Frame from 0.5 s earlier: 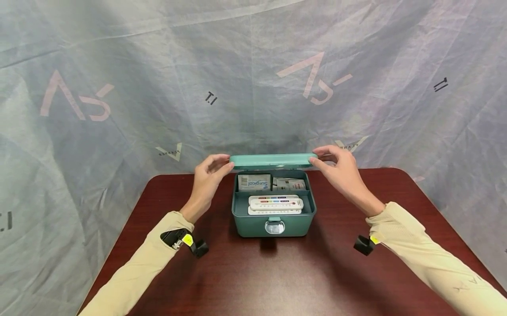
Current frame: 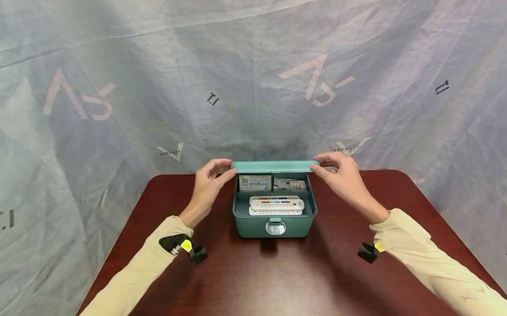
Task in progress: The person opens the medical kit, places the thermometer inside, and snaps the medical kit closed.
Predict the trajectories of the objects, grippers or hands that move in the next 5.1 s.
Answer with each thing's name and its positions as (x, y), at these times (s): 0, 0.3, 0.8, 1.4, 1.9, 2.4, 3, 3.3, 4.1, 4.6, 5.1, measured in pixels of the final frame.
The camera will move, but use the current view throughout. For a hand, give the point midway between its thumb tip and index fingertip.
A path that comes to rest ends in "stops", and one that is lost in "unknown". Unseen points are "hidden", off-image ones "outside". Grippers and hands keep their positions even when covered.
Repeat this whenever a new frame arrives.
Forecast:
left hand: (233, 166) (234, 169) (235, 171) (236, 177) (237, 183) (237, 187) (237, 193) (237, 196) (237, 205) (238, 213) (243, 220)
right hand: (313, 163) (313, 165) (313, 168) (312, 174) (312, 180) (313, 184) (313, 191) (313, 194) (311, 200) (304, 206) (302, 209)

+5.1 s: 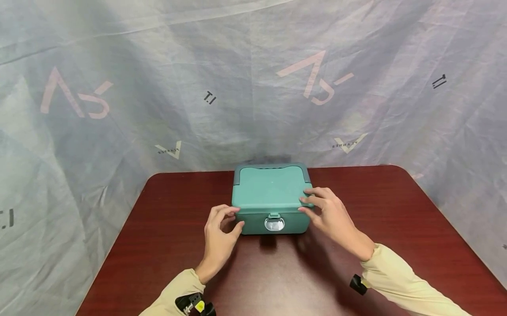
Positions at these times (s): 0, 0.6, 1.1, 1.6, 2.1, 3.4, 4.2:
left hand: (242, 218) (265, 227) (269, 227) (269, 222) (270, 218) stops

